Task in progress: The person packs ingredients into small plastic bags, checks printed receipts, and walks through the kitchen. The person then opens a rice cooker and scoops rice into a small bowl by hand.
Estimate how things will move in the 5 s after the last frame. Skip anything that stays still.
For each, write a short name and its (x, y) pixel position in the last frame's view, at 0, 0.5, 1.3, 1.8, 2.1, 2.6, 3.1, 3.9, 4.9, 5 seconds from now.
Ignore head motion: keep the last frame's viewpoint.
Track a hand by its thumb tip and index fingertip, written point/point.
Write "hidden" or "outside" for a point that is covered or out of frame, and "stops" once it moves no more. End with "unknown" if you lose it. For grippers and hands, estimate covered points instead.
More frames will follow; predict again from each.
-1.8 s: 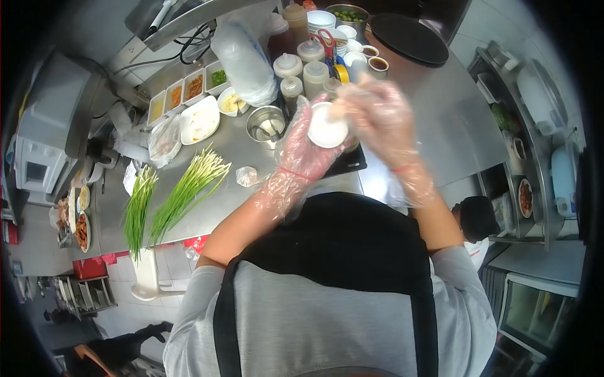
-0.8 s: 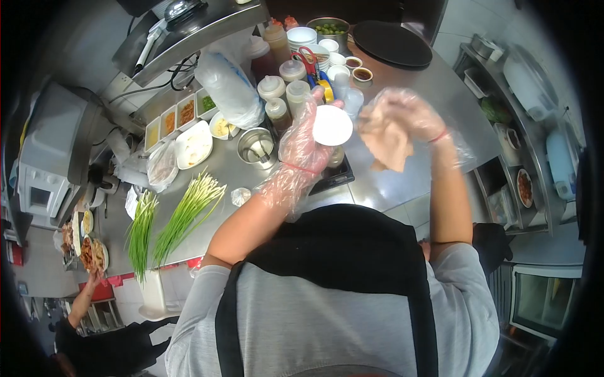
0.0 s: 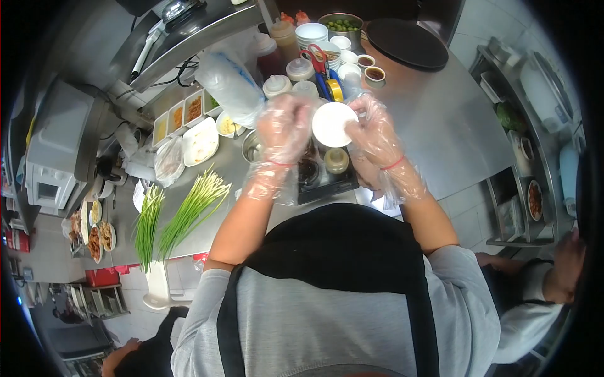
small white sauce cup: (334, 124) (387, 103) hidden hidden (379, 92) stops
red sauce squeeze bottle: (267, 54) (267, 54) (267, 54) (282, 58) (269, 44) (425, 81) (430, 103) (417, 89) (419, 107) (414, 105)
left hand: (306, 107)/(302, 104) (213, 204)/(200, 196) (241, 210)/(227, 200) (236, 215)/(220, 206) stops
right hand: (348, 123)/(350, 111) (394, 105)/(397, 104) (296, 43)/(297, 36) (276, 52)/(274, 46) (273, 0)/outside (423, 56)/(438, 39) (420, 98)/(447, 84) (411, 85)/(407, 82) (414, 109)/(404, 88) (406, 103)/(401, 82)

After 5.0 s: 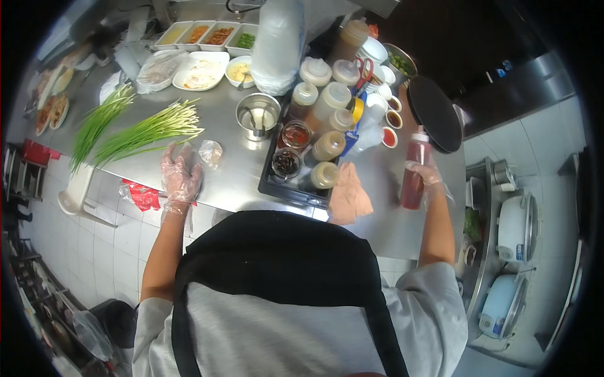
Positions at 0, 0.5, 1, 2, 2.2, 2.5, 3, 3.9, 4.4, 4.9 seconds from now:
red sauce squeeze bottle: (415, 172) (385, 38) (335, 53) hidden hidden hidden hidden hidden hidden hidden
left hand: (196, 168)/(187, 145) (195, 169)/(184, 148) (189, 172)/(180, 152) (55, 127)/(58, 125) (56, 127)/(60, 124) (57, 123)/(59, 121) stops
right hand: (411, 165)/(417, 145) (398, 26)/(409, 22) (334, 35)/(338, 27) (463, 166)/(469, 161) (450, 166)/(462, 174) (468, 154)/(492, 169) (504, 191)/(536, 214) (482, 273)/(498, 289) unknown

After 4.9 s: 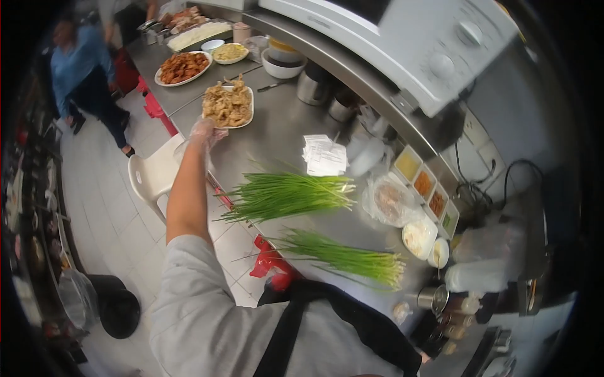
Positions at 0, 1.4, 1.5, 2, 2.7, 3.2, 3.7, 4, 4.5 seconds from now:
white plate of fried food: (227, 105) (440, 374) (440, 368) (449, 350) (458, 355) stops
left hand: (213, 120)/(217, 116) outside/(437, 373) (434, 372)/(434, 368) (446, 354)/(447, 347) (452, 366)/(466, 346) (459, 361)/(468, 343) (468, 350)/(466, 347) (463, 351)/(463, 348) (464, 355)/(471, 347)
right hand: (511, 370)/(512, 373) outside outside outside (469, 353)/(471, 348) (463, 363)/(465, 361) (457, 363)/(459, 361) stops

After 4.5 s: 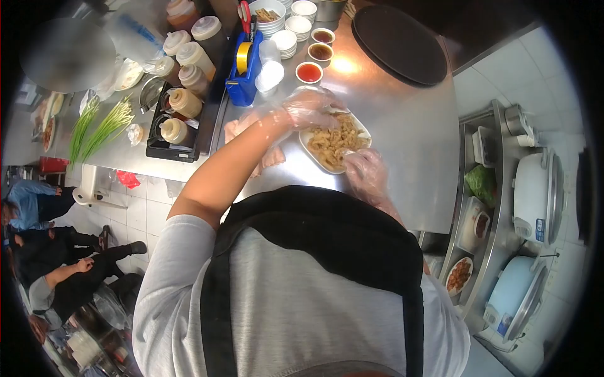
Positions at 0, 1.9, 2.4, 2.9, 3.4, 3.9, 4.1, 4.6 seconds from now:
white plate of fried food: (335, 139) (330, 125) stops
left hand: (331, 128)/(342, 107) (252, 142)/(255, 144) (258, 218)/(260, 212) (173, 249)/(151, 224) (101, 240)/(94, 227) (80, 217)/(75, 211) (75, 201)/(71, 195) (23, 144)/(33, 111)
right hand: (350, 164)/(349, 157) (338, 193)/(339, 186) (291, 216)/(283, 205) (230, 182)/(232, 149) unknown

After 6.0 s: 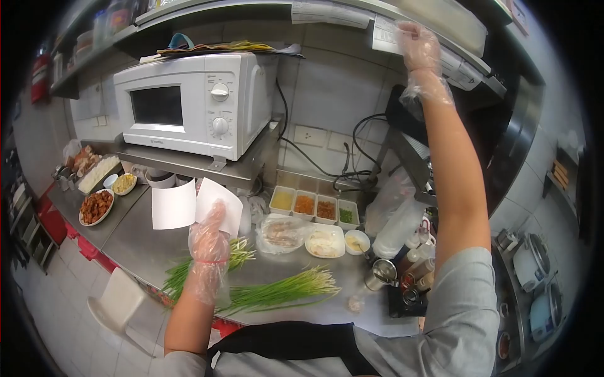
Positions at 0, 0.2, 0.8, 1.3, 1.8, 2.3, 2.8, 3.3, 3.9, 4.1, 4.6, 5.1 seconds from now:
printed receipt: (174, 205) (166, 212) (148, 229) (133, 240) (170, 212) (400, 270) (433, 370) outside hidden hidden hidden hidden
printed receipt: (219, 205) (210, 212) (186, 226) (167, 235) (215, 215) (293, 319) outside outside hidden hidden hidden hidden
overlapping order slips: (328, 14) (328, 14) (317, 17) (261, 9) hidden hidden hidden hidden hidden hidden hidden hidden
left hand: (218, 206)/(212, 194) (211, 211)/(206, 200) (185, 225)/(182, 216) (166, 233)/(163, 226) (207, 225)/(206, 218) (373, 299)/(383, 277) (424, 367)/(443, 347) outside unknown
right hand: (394, 34)/(396, 27) (352, 43)/(357, 33) (314, 17)/(328, 14) (257, 8)/(275, 8) (265, 124)/(257, 110) (379, 285)/(379, 271) (440, 372)/(440, 361) outside unknown

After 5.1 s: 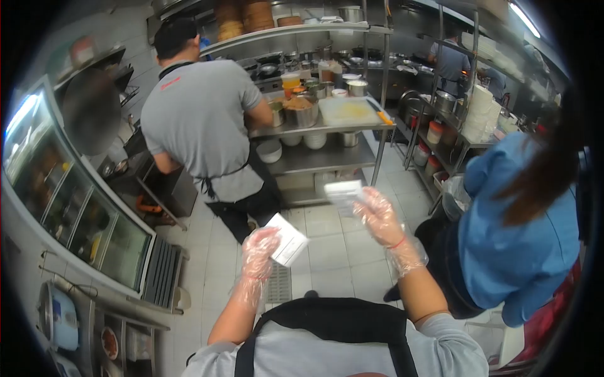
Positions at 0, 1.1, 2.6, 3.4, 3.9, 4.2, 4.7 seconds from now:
printed receipt: (344, 196) (353, 36) hidden hidden hidden hidden hidden
printed receipt: (285, 239) (300, 126) (513, 208) (544, 174) (552, 163) (545, 123) (536, 103)
left hand: (278, 239)/(276, 231) (301, 129)/(295, 125) (507, 201)/(506, 198) (540, 178)/(538, 177) (529, 157)/(527, 156) (521, 152)/(520, 151) (518, 138)/(518, 138)
right hand: (352, 210)/(350, 196) (357, 38)/(358, 36) (520, 211)/(520, 209) (549, 206)/(549, 206) (553, 167)/(552, 166) (547, 127)/(546, 126) (536, 106)/(536, 105)

